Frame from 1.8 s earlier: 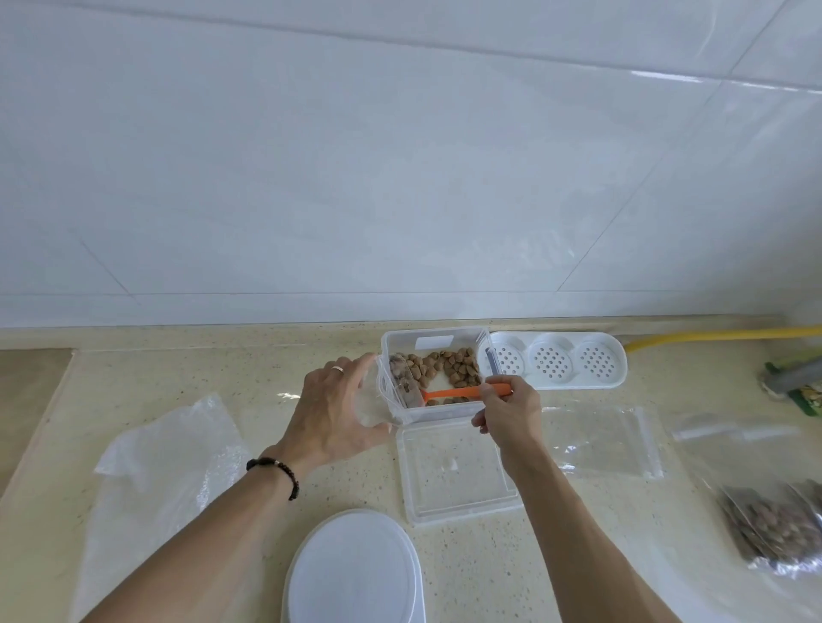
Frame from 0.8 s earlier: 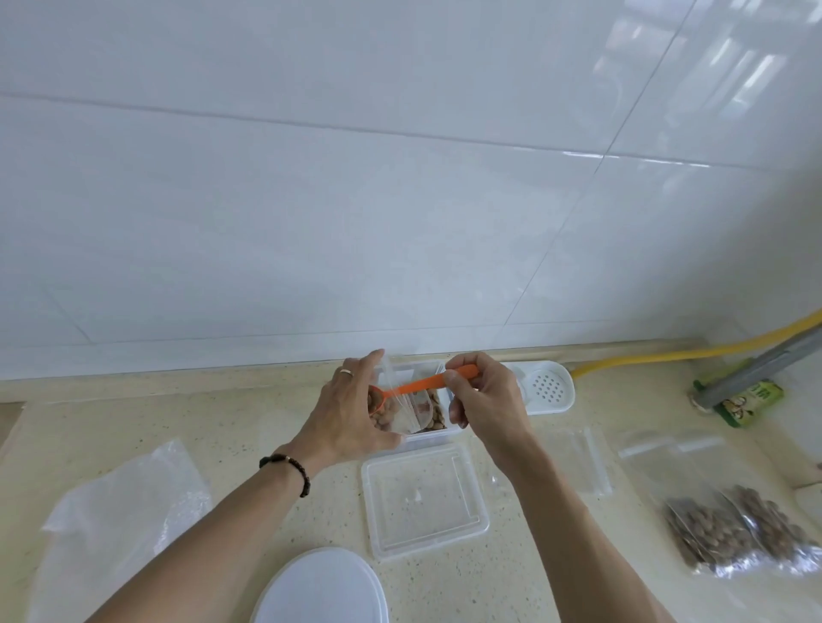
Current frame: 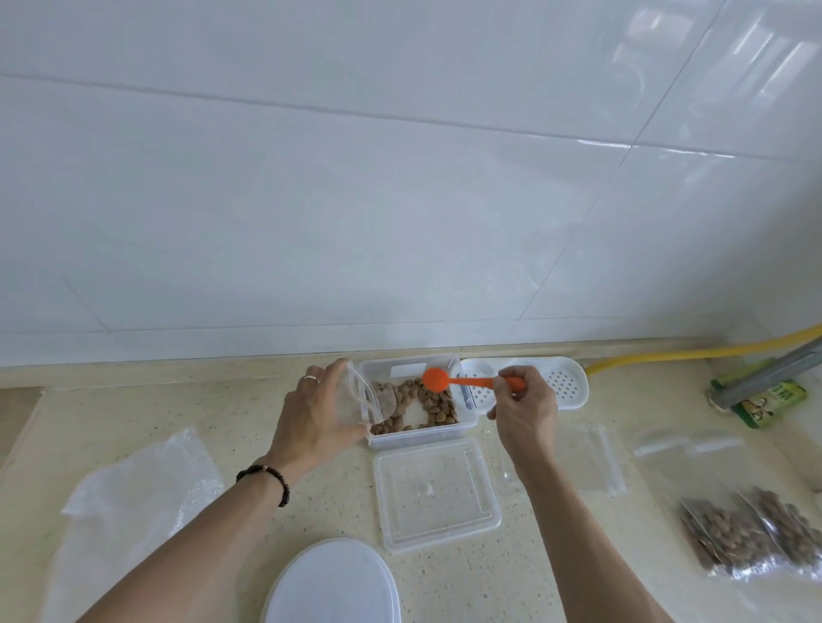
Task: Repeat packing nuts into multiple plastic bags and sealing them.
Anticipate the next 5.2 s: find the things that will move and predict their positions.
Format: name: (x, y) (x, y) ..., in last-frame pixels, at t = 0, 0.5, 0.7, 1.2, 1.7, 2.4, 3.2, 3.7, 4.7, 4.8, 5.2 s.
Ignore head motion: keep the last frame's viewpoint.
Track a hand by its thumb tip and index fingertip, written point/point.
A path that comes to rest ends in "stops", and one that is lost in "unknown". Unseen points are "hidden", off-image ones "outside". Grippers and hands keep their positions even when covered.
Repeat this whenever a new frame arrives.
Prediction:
orange plastic spoon: (473, 382) (424, 416) (440, 410) (446, 373) (473, 367) (432, 418) (436, 365) (467, 392) (464, 376) (450, 375) (474, 376)
clear zip bag for nuts: (360, 396) (352, 405) (355, 402) (384, 387) (375, 392) (372, 399) (378, 385) (373, 395) (377, 392) (383, 395) (401, 397)
left hand: (369, 426)/(348, 361) (360, 433)/(346, 368) (361, 428)/(347, 360) (396, 406)/(376, 345) (388, 418)/(362, 350) (381, 426)/(362, 355) (397, 405)/(365, 343) (383, 424)/(361, 353) (385, 416)/(366, 353) (396, 414)/(374, 353) (413, 421)/(382, 351)
right hand: (502, 378)/(499, 376) (450, 408)/(445, 408) (467, 407)/(463, 405) (480, 368)/(475, 368) (500, 361)/(493, 363) (457, 411)/(449, 409) (463, 362)/(454, 366) (487, 388)/(479, 392) (501, 378)/(494, 375) (489, 371)/(481, 370) (515, 386)/(508, 387)

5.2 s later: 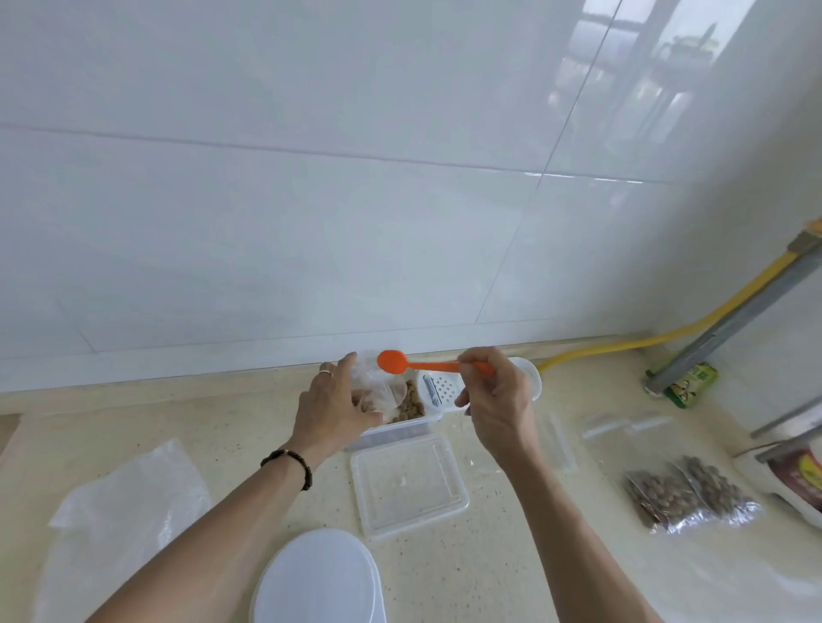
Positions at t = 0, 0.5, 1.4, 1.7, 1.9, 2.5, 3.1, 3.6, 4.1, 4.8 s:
orange plastic spoon: (434, 366) (504, 540) outside stops
clear zip bag for nuts: (372, 390) (409, 495) (414, 587) (374, 603) (353, 593) (336, 582) (307, 592) (307, 592) (307, 592) (351, 568)
left hand: (385, 412)/(354, 354) (418, 532)/(399, 443) outside/(414, 505) (363, 574)/(378, 544) (320, 551)/(322, 569) (316, 538)/(322, 511) outside/(247, 563) outside/(252, 563) (370, 569)/(368, 501) (389, 484)/(377, 503)
right hand: (466, 368)/(459, 367) (531, 577)/(534, 574) (454, 564)/(443, 577) (462, 534)/(442, 539) (442, 527)/(438, 526) (418, 556)/(441, 531) (351, 577)/(374, 526) (358, 585)/(383, 532) (454, 582)/(466, 571) (422, 559)/(418, 565)

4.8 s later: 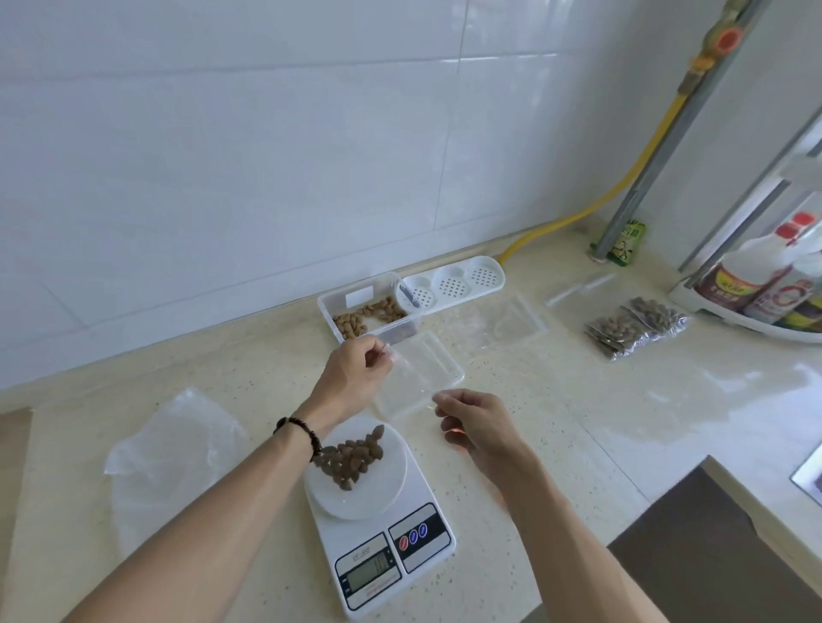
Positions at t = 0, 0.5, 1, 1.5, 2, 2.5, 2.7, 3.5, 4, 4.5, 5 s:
clear zip bag for nuts: (379, 424) (395, 377) (397, 381) (408, 372) (428, 362) (507, 311) (546, 295) (622, 295) (611, 311) (613, 318) (613, 318)
left hand: (392, 351)/(386, 368) (375, 309)/(375, 332) (376, 299)/(379, 318) (406, 299)/(407, 316) (431, 278)/(431, 296) (501, 255)/(498, 267) (551, 252)/(546, 261) (592, 263)/(588, 277) (593, 278)/(576, 277) (510, 328)/(490, 301) (509, 327)/(485, 294)
right hand: (434, 399)/(431, 405) (446, 340)/(445, 357) (439, 316)/(441, 336) (444, 315)/(446, 311) (465, 301)/(475, 316) (537, 263)/(535, 276) (562, 254)/(564, 263) (654, 308)/(672, 309) (644, 310)/(656, 305) (543, 308)/(547, 299) (536, 317)/(536, 313)

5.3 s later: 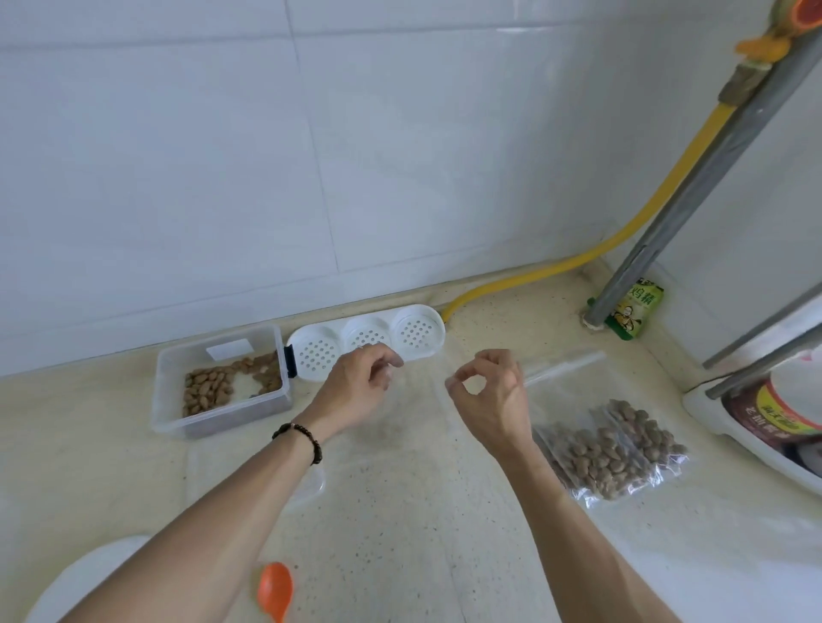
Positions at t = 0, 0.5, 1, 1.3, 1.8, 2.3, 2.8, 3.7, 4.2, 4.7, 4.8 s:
orange plastic spoon: (276, 604) (276, 604) (276, 604) (276, 604) (276, 604) (276, 604) (276, 604) outside (261, 529) (215, 499) (204, 489)
clear zip bag for nuts: (405, 405) (196, 496) (61, 621) outside outside outside outside outside (121, 596) (56, 594) (39, 589)
left hand: (385, 368)/(400, 367) (171, 447)/(182, 436) (39, 561)/(37, 556) (40, 558)/(53, 531) outside outside outside outside/(152, 567) (129, 545)/(147, 505) (119, 499)/(112, 513) (109, 493)/(103, 504)
right hand: (452, 381)/(456, 378) (277, 422)/(283, 396) (174, 554)/(197, 512) (173, 547)/(220, 503) outside outside outside outside (217, 569)/(231, 552) (147, 544)/(152, 534) (136, 542)/(140, 533)

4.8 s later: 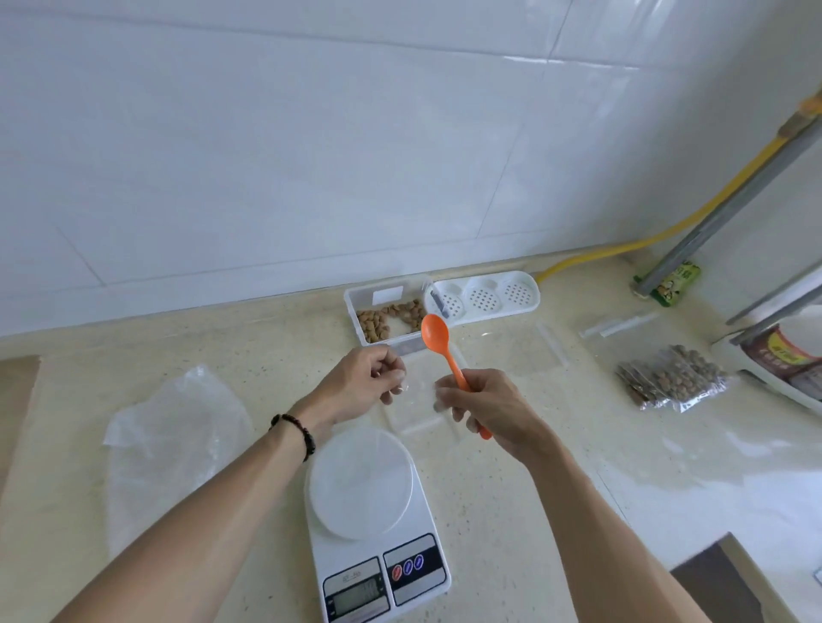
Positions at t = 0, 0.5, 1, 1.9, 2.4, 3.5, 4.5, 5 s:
orange plastic spoon: (459, 374) (479, 319) (456, 308) (433, 289) (406, 304) (411, 263) (408, 314) (431, 279)
clear zip bag for nuts: (392, 424) (395, 382) (429, 362) (346, 330) (340, 331) (373, 305) (349, 316) (353, 309)
left hand: (398, 373)/(400, 379) (385, 333)/(386, 359) (457, 394)/(423, 291) (378, 351)/(343, 299) (370, 352)/(338, 304) (395, 320)/(356, 271) (374, 336)/(338, 281) (371, 327)/(337, 277)
right hand: (441, 399)/(435, 396) (469, 347)/(461, 348) (441, 341)/(438, 343) (450, 302)/(445, 286) (421, 307)/(420, 307) (429, 275)/(429, 277) (428, 315)/(425, 315) (455, 284)/(454, 282)

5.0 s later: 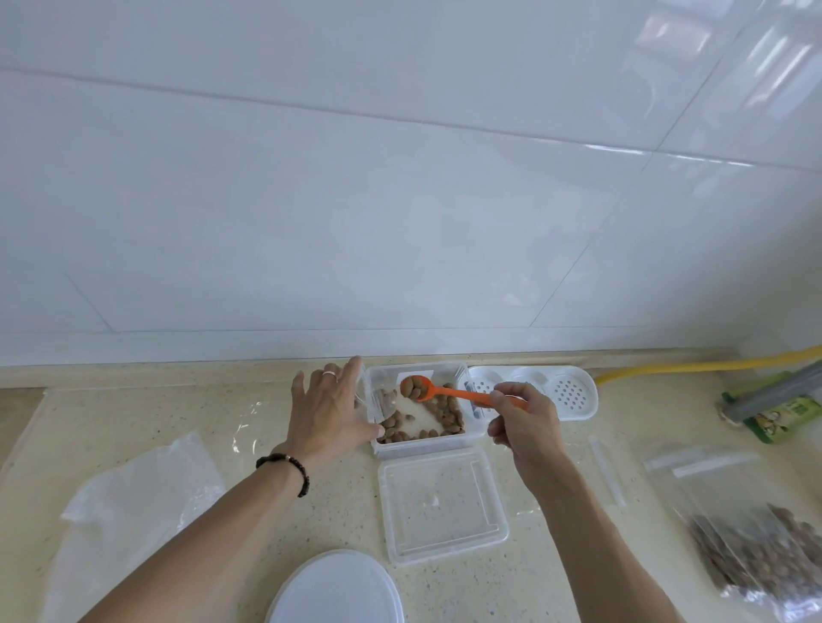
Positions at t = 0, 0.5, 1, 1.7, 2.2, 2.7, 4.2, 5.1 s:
orange plastic spoon: (462, 394) (448, 372) (426, 421) (457, 391) (437, 378) (441, 429) (475, 383) outside
clear zip bag for nuts: (369, 401) (378, 394) (364, 404) (365, 399) (371, 395) (364, 401) (388, 391) (464, 598)
left hand: (385, 424)/(359, 357) (404, 426)/(369, 353) (389, 441)/(358, 364) (390, 428)/(358, 358) (396, 421)/(359, 353) (389, 438)/(356, 361) (419, 425)/(372, 348) outside/(471, 514)
right hand: (494, 394)/(493, 390) (476, 370)/(475, 376) (455, 420)/(443, 425) (496, 402)/(487, 396) (473, 383)/(460, 387) (472, 420)/(459, 425) (515, 398)/(498, 396) outside

